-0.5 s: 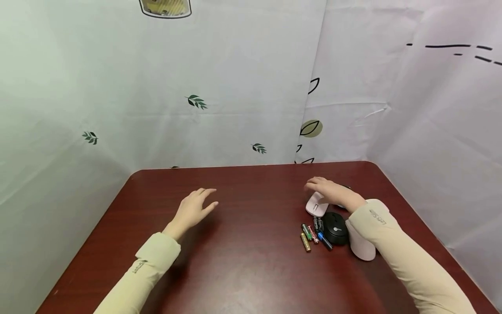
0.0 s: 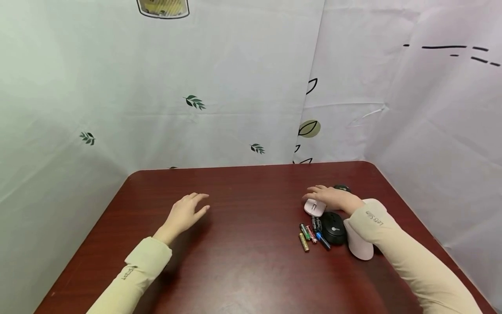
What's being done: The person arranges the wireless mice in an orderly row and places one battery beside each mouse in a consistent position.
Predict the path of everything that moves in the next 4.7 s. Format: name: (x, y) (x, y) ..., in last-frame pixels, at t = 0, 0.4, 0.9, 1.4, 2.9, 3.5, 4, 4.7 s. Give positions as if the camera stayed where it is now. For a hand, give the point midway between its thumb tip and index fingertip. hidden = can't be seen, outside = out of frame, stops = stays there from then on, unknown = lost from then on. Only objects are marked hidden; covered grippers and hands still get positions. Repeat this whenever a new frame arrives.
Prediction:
pale pink mouse: (316, 204) (316, 205) (314, 203) (306, 197) (241, 202) (242, 207) (243, 208) (209, 210)
left hand: (203, 203) (203, 204) (205, 205) (206, 206) (207, 203) (207, 207) (207, 206) (192, 191)
right hand: (312, 205) (309, 206) (309, 204) (302, 198) (232, 195) (232, 198) (232, 200) (198, 200)

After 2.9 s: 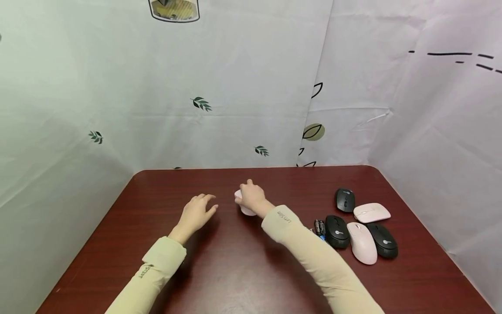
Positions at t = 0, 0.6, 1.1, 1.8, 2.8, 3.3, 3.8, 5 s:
pale pink mouse: (246, 203) (246, 208) (247, 209) (213, 211) hidden (198, 213) (200, 212) (203, 210)
left hand: (212, 204) (212, 208) (211, 207) (197, 191) (202, 189) (201, 190) (199, 193) (200, 207)
right hand: (236, 196) (236, 199) (236, 201) (203, 200) unknown

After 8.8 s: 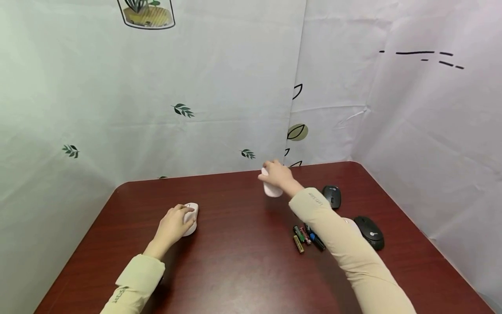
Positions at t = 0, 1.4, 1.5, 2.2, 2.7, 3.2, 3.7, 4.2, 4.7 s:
flat pale pink mouse: (271, 183) (231, 214) stops
left hand: (188, 217) (189, 213) (189, 213) (190, 215) (192, 213) (198, 213) (192, 214) (211, 210) (227, 212)
right hand: (258, 173) (218, 203) (218, 204) (218, 202) (223, 197) (235, 189) (268, 182) (309, 190) (334, 214)

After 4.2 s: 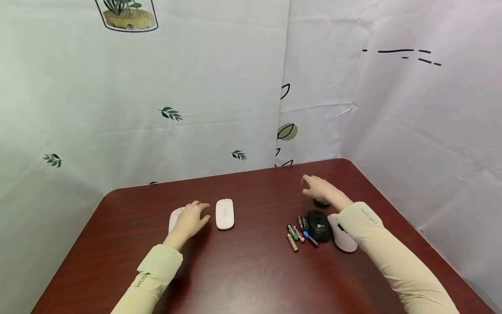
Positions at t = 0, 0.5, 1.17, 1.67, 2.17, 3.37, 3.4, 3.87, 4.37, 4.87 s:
rounded pink mouse: (342, 233) (342, 233) (342, 233) hidden hidden (263, 201) (263, 202) (257, 206) stops
left hand: (203, 213) (219, 215) (224, 216) stops
right hand: (300, 189) (325, 211) (329, 223) unknown

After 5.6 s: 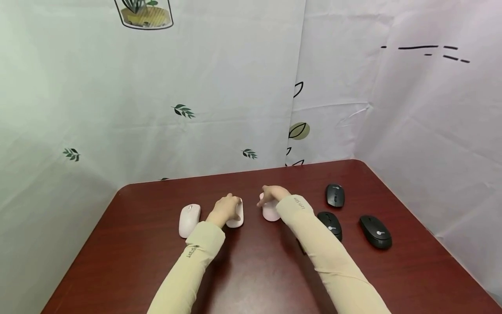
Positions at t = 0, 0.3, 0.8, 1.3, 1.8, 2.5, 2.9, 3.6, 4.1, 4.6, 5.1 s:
black mouse with white logo: (331, 225) (331, 225) (331, 225) (331, 225) (331, 225) (331, 225) (327, 230) (326, 230) (317, 223) (281, 226) (250, 235)
left hand: (237, 214) (237, 213) (240, 203) (225, 196) (214, 202) (190, 213) (180, 218) (179, 224) (176, 226) (170, 232) unknown
right hand: (257, 198) (259, 191) (262, 177) (281, 175) (298, 187) (314, 224) (320, 233) (323, 232) (311, 224) (275, 227) (243, 237)

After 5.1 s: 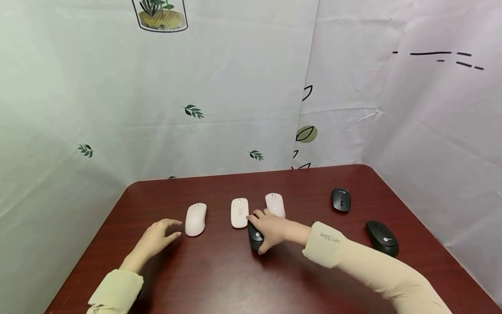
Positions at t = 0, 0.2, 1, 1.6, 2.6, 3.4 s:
black mouse with white logo: (256, 235) (244, 239) (193, 260) stops
right hand: (249, 237) (235, 242) (185, 265) (180, 271) (184, 269) (259, 197)

